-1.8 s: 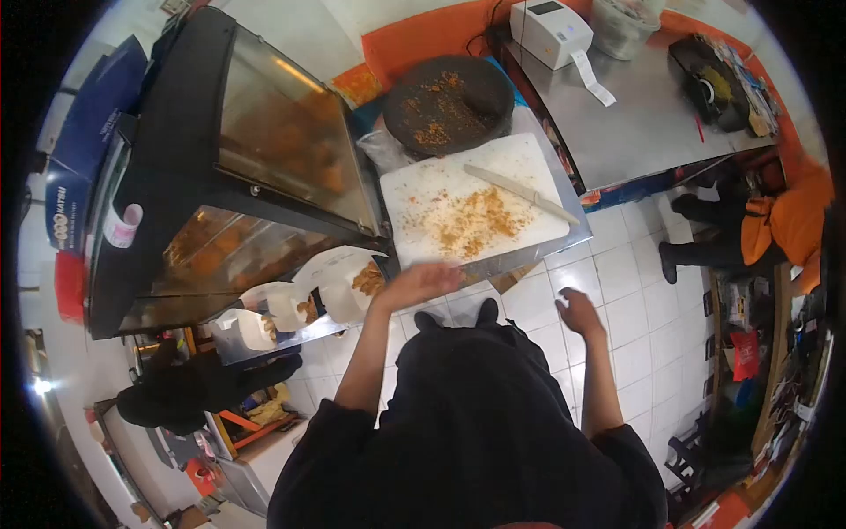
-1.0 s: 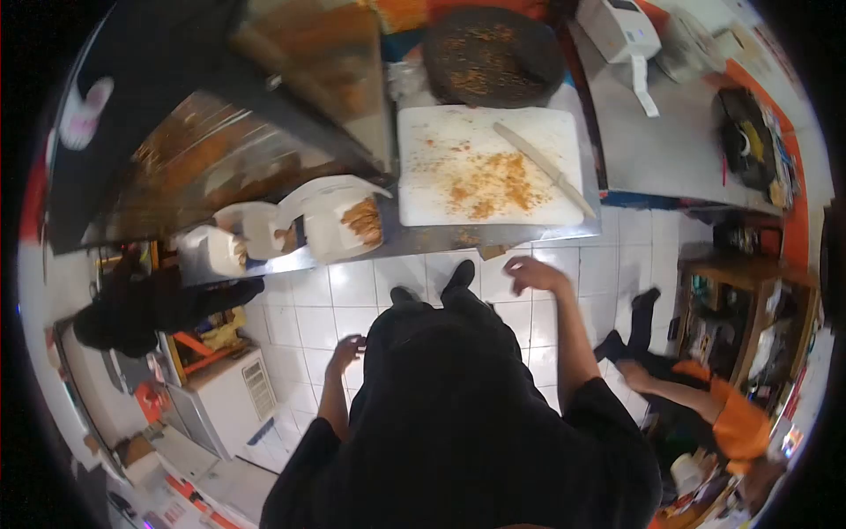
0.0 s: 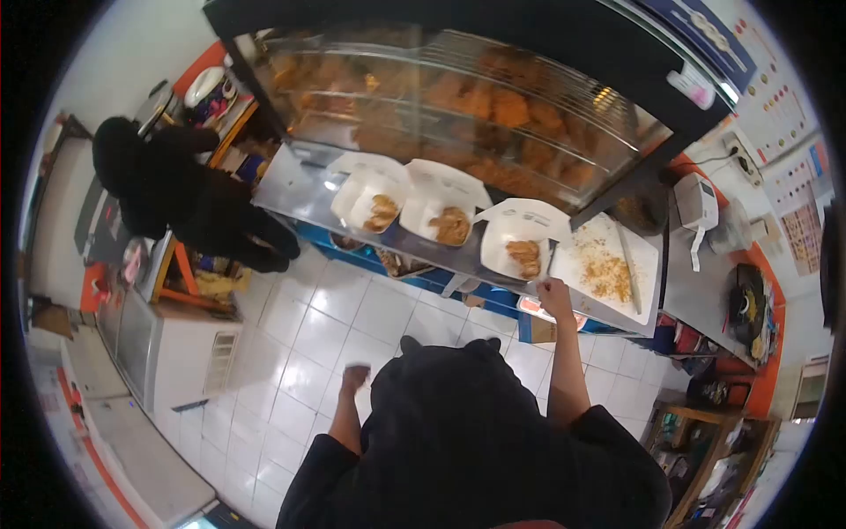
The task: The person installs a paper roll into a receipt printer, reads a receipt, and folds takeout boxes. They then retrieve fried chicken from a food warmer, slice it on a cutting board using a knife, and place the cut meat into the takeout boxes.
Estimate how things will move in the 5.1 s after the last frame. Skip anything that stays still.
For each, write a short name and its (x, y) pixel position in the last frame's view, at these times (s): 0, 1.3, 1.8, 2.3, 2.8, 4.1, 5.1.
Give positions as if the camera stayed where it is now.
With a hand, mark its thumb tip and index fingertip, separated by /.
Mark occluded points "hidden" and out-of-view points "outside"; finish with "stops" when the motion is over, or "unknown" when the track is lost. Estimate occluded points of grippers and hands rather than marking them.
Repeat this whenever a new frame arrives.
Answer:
white receipt with pink streaks: (691, 86) (698, 80) (689, 88) (689, 103) (700, 112) (718, 120) (725, 104)
left hand: (366, 369)/(369, 368) (671, 123)/(656, 57) (677, 115)/(665, 102) (668, 141)/(662, 139) (668, 147)/(659, 148) (681, 154)/(674, 163) (638, 177)/(635, 158)
right hand: (538, 282)/(542, 289) (716, 108)/(716, 81) (713, 109)/(715, 85) (713, 115)/(717, 88) (724, 123)/(728, 96) (721, 114)/(725, 94) (736, 168)/(741, 157)

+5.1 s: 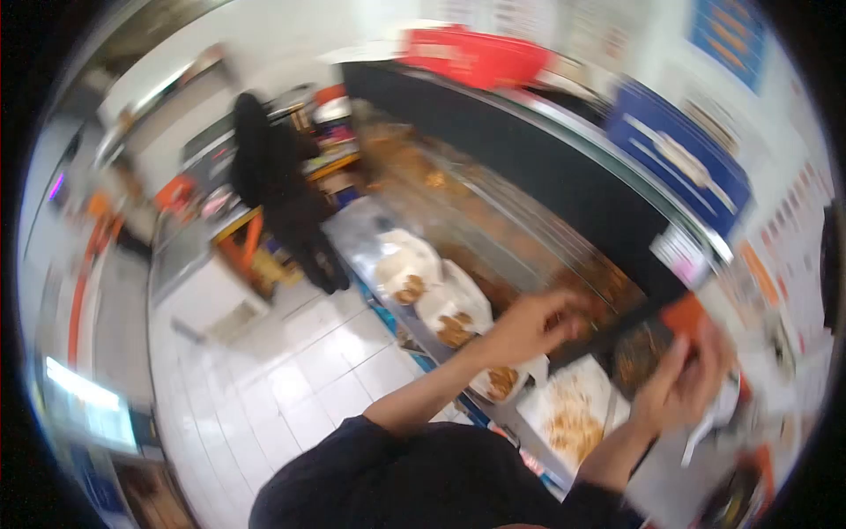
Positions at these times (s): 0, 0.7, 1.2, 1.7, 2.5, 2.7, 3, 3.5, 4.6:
small white takeout box with green, red and yellow print: hidden hidden hidden hidden (176, 77) (178, 75) (187, 71) (170, 59) (210, 298)
left hand: (571, 326)/(579, 308) (288, 485)/(288, 487) (237, 386)/(238, 378) (208, 357)/(212, 358) (165, 164)/(164, 161) (169, 155)/(168, 153) (174, 150)/(172, 149) (174, 154)/(171, 153) (207, 291)/(213, 289)
right hand: (674, 335)/(686, 322) (323, 359)/(321, 355) (316, 360)/(323, 361) (201, 247)/(204, 248) (176, 76)/(178, 73) (177, 74)/(179, 72) (184, 73)/(185, 71) (165, 80)/(160, 74) (185, 280)/(189, 274)

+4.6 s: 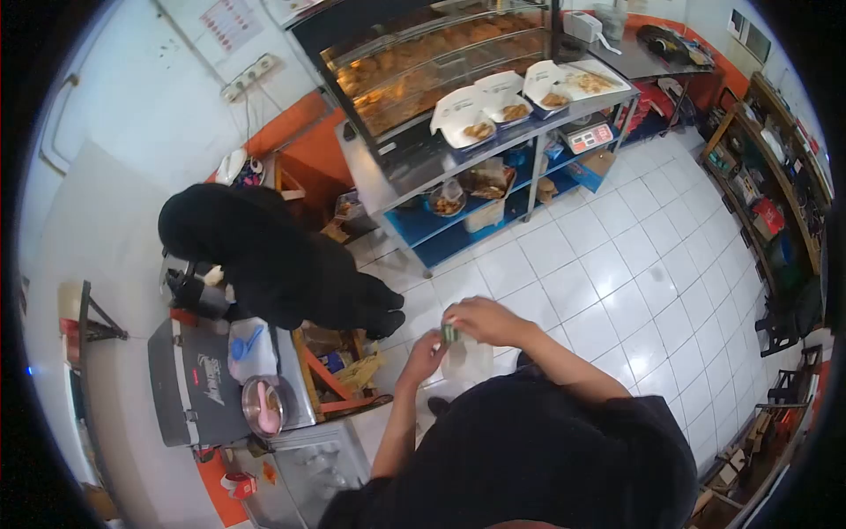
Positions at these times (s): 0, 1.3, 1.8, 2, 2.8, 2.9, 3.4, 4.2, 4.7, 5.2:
small white takeout box with green, red and yellow print: (456, 346) (410, 171) stops
sliding glass door of the food warmer: (394, 82) (394, 82) (394, 82) (394, 82) (394, 82) (394, 82) (394, 82) (394, 82) (394, 82) (408, 71)
left hand: (447, 346)/(444, 335) (432, 205)/(433, 208) (586, 215)/(584, 220) (627, 218)/(623, 225) (642, 130)/(634, 128) (646, 116)/(638, 111) (671, 141)/(668, 139) (656, 145)/(649, 146) (617, 187)/(612, 196) (411, 72)/(398, 85)
right hand: (458, 328)/(448, 317) (620, 114)/(617, 113) (544, 56)/(539, 56) (528, 56)/(523, 53) (589, 71)/(584, 71) (617, 98)/(611, 98) (648, 124)/(646, 136) (606, 140)/(598, 145) (592, 134)/(590, 140) (641, 165)/(639, 172)

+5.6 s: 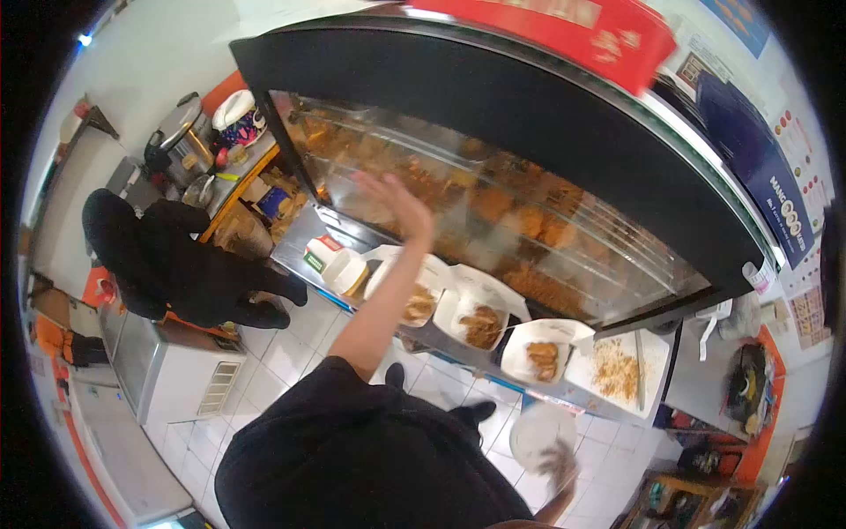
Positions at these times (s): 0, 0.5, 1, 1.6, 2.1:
round translucent plastic bowl: (543, 438) (341, 283) (323, 284) (339, 292) (344, 292)
sliding glass door of the food warmer: (390, 179) (476, 243) (461, 194) (517, 226) (517, 226)
left hand: (393, 180)/(362, 173) (305, 284)/(311, 259) (291, 299)/(292, 281) (307, 302)/(310, 284) (312, 302)/(315, 283)
right hand: (565, 454)/(559, 442) (375, 271)/(379, 249) (366, 134)/(411, 111) (432, 114)/(454, 82) (442, 112)/(460, 94)

